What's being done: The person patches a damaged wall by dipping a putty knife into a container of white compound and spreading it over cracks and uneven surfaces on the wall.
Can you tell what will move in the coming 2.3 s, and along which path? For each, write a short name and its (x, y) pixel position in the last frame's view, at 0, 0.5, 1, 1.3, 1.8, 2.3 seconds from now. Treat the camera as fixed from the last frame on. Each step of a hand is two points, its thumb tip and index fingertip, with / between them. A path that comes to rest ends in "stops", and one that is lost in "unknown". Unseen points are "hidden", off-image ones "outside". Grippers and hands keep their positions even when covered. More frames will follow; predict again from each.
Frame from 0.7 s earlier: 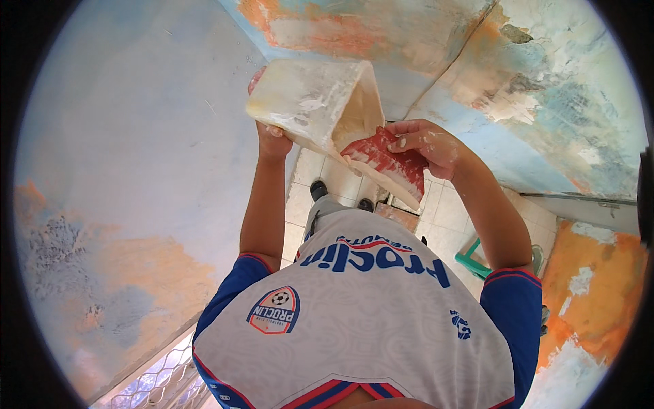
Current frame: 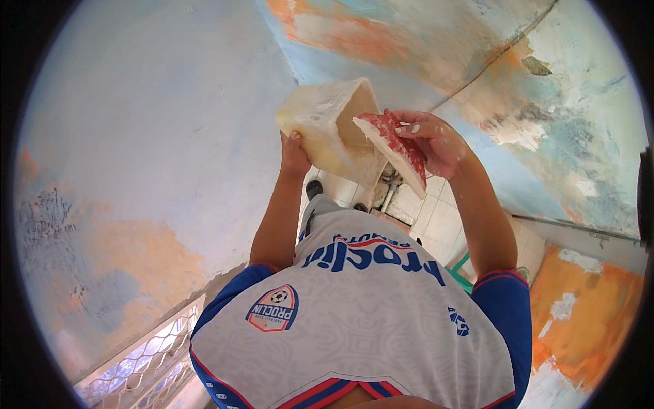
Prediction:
translucent plastic container of compound: (332, 128) (304, 131) (255, 124) (246, 130) (251, 130) (261, 106)
red putty knife: (393, 149) (371, 73) (333, 42) (309, 62) (288, 45) (294, 75)
left hand: (289, 133)/(303, 106) (261, 135)/(281, 121) (219, 127)/(239, 115) (211, 132)/(231, 121) (217, 131)/(237, 121) (224, 102)/(252, 94)
right hand: (400, 130)/(382, 119) (391, 79)/(382, 73) (340, 48)/(342, 39) (319, 59)/(319, 52) (291, 57)/(294, 52) (300, 87)/(311, 75)

